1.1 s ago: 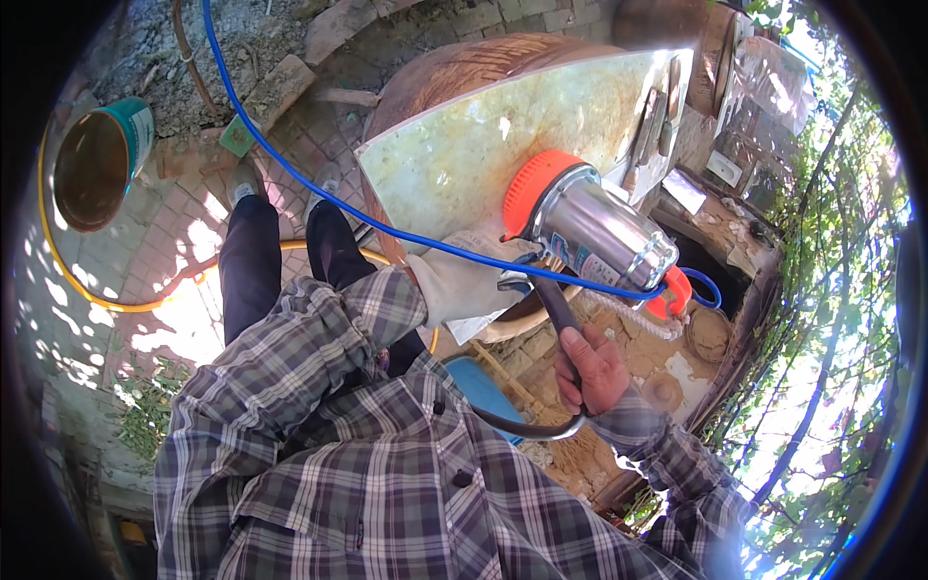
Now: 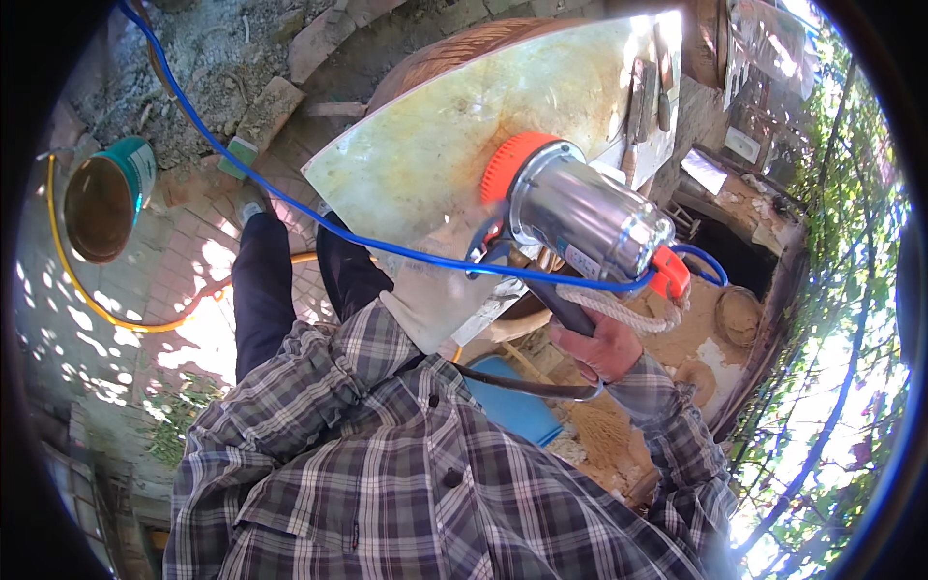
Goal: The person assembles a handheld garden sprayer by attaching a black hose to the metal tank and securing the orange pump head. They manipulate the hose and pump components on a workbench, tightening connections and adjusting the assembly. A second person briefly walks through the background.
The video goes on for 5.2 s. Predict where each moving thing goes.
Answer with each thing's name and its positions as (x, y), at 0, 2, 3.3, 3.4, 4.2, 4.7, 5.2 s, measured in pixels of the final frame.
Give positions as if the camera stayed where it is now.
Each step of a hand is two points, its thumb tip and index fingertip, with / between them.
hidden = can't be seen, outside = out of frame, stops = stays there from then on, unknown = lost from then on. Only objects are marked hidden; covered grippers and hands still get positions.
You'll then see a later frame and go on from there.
steel pump with orange base and blue cord: (577, 213) (492, 163) (473, 240) (473, 240) (490, 223) (461, 243) (409, 222)
black rubber hose: (568, 312) (459, 380) (442, 294) (443, 294) (508, 285) (509, 299) (478, 275)
dark metal pliers: (490, 244) hidden (418, 275) (420, 275) (424, 283) stops
left hand: (504, 262)/(503, 216) (513, 292)/(507, 276) (373, 307)/(374, 272) (369, 318)/(371, 284) (547, 193)/(558, 180) (545, 202)/(522, 195) (496, 160)/(470, 159)
right hand: (554, 339)/(552, 311) (446, 399)/(459, 390) (429, 318)/(431, 307) (430, 317)/(431, 306) (490, 303)/(495, 292) (495, 307)/(489, 294) (461, 287)/(453, 281)

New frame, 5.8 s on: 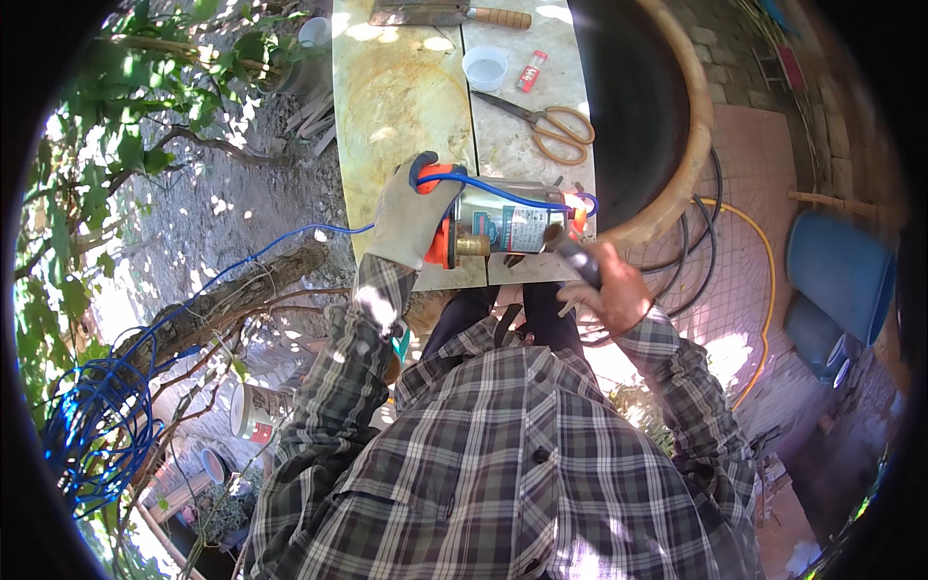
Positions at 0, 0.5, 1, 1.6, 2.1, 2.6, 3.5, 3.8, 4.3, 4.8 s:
black rubber hose: (577, 260) (533, 261) (533, 259) (532, 257) (531, 248) (533, 249) (535, 258) (534, 257) (533, 237) (551, 250)
left hand: (459, 178)/(431, 160) (471, 170)/(440, 165) (458, 176)/(432, 163) (462, 172)/(439, 164) (465, 168)/(446, 165) (468, 172)/(442, 163) (475, 173)/(452, 164) (474, 169)/(456, 162) (463, 163)/(456, 162) (479, 173)/(469, 164)
right hand: (560, 289)/(584, 250) (555, 279)/(557, 254) (549, 278)/(554, 253) (529, 276)/(552, 255) (529, 272)/(549, 245) (537, 279)/(549, 244) (535, 293)/(551, 265) (523, 292)/(539, 273) (530, 262)/(549, 233) (549, 279)/(564, 249)

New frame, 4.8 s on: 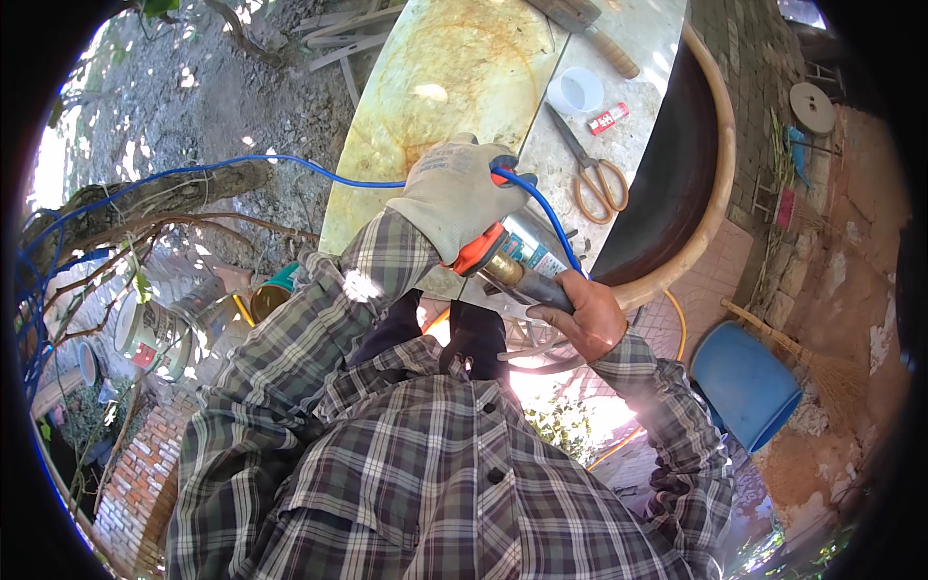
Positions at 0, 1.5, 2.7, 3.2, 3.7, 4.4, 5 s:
black rubber hose: (542, 289) (556, 276) (553, 278) (546, 278) (540, 268) (539, 267) (552, 268)
left hand: (518, 189)/(503, 171) (522, 178)/(505, 170) (522, 174)/(506, 164) (520, 181)/(508, 172) (515, 180)/(503, 164) (515, 174)/(506, 166) (527, 169)/(516, 170)
right hand: (531, 316)/(554, 292) (545, 296)/(566, 261) (536, 290)/(557, 271) (524, 292)/(553, 272) (522, 281)/(545, 266) (519, 281)/(537, 267) (530, 279)/(560, 270)

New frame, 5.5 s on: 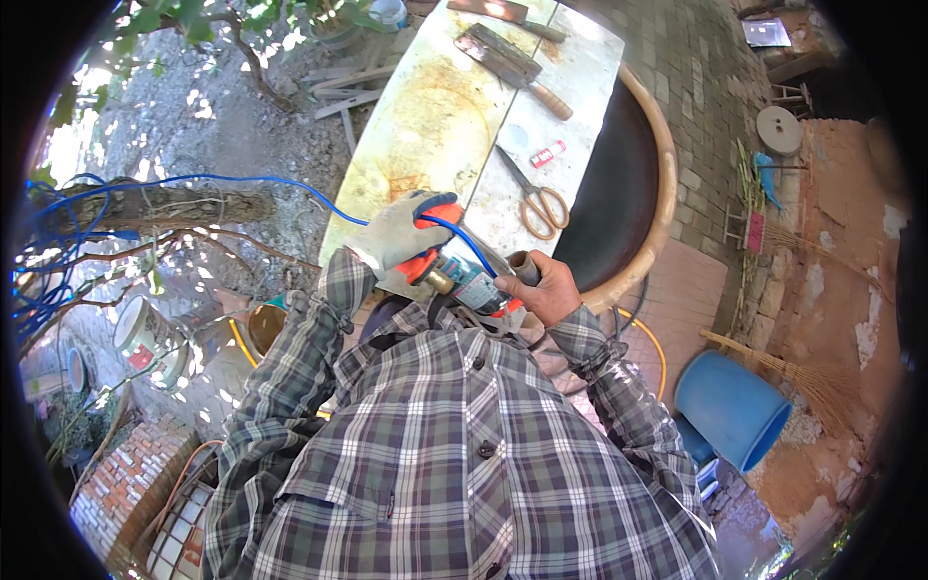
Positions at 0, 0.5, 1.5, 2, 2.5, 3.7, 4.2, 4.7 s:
steel pump with orange base and blue cord: (461, 275) (477, 265) (482, 242) stops
black rubber hose: (523, 268) (520, 244) (525, 186) (505, 238) (480, 283) (477, 285) (483, 284) (488, 276)
broad cleaver with light wooden handle: (510, 65) (510, 65) (510, 65) (510, 65) (485, 56) (482, 147) (473, 173) (467, 189)
left hand: (444, 236)/(448, 201) (450, 237)/(466, 202) (474, 216)/(461, 204) (493, 156)/(489, 140) (540, 116)/(544, 111) (389, 84)/(389, 83) (399, 121)/(399, 122) (387, 156)/(380, 153)
right hand: (498, 283)/(510, 270) (493, 258)/(505, 246) (513, 197)/(521, 173) (494, 254)/(490, 241) (473, 290)/(479, 274) (473, 292)/(478, 275) (475, 294)/(483, 278) (480, 285)/(490, 271)

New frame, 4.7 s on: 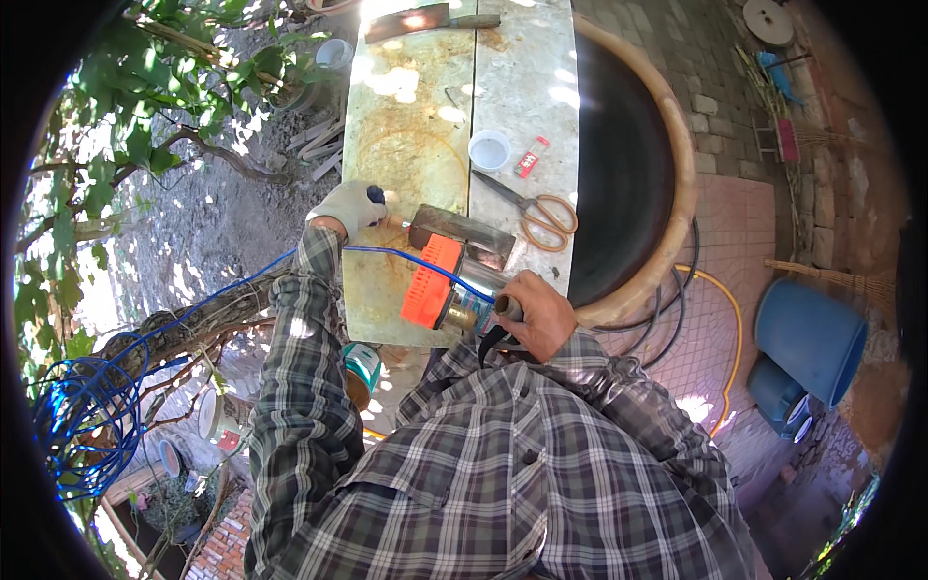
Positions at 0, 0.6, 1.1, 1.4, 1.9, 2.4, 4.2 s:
black rubber hose: (508, 307) (549, 272) (564, 263) (557, 255) (609, 263) (617, 276) (505, 368)
broad cleaver with light wooden handle: (452, 236) (522, 232) stops
left hand: (381, 212)/(375, 210) (480, 230)/(471, 218) (563, 279)/(557, 269) (557, 254)/(549, 247) (544, 152)/(535, 140) (531, 149)/(528, 136) (409, 340)/(425, 348)
right hand: (502, 319)/(507, 303) (538, 287)/(548, 270) (546, 280)/(553, 250) (545, 266)/(557, 240) (604, 280)/(608, 281) (608, 295)/(617, 288) (489, 400)/(510, 357)

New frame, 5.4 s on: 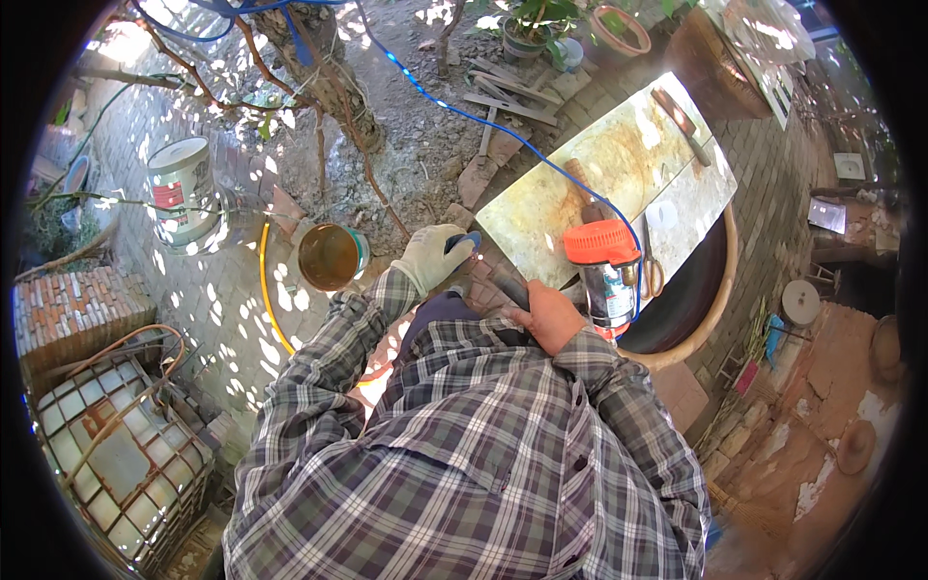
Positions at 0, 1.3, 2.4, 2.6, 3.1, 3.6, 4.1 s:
black rubber hose: (512, 287) (523, 285) (520, 284) (520, 284) (520, 285) (532, 285) (589, 336)
left hand: (470, 246)/(462, 244) (492, 263)/(480, 254) (494, 262)/(479, 254) (496, 262)/(479, 253) (499, 264)/(483, 253) (484, 247)/(471, 251) (490, 240)/(483, 249)
right hand: (505, 311)/(530, 297) (518, 313)/(546, 302) (517, 314)/(543, 301) (519, 313)/(544, 301) (518, 314)/(543, 303) (526, 314)/(552, 301) (572, 370)/(586, 356)

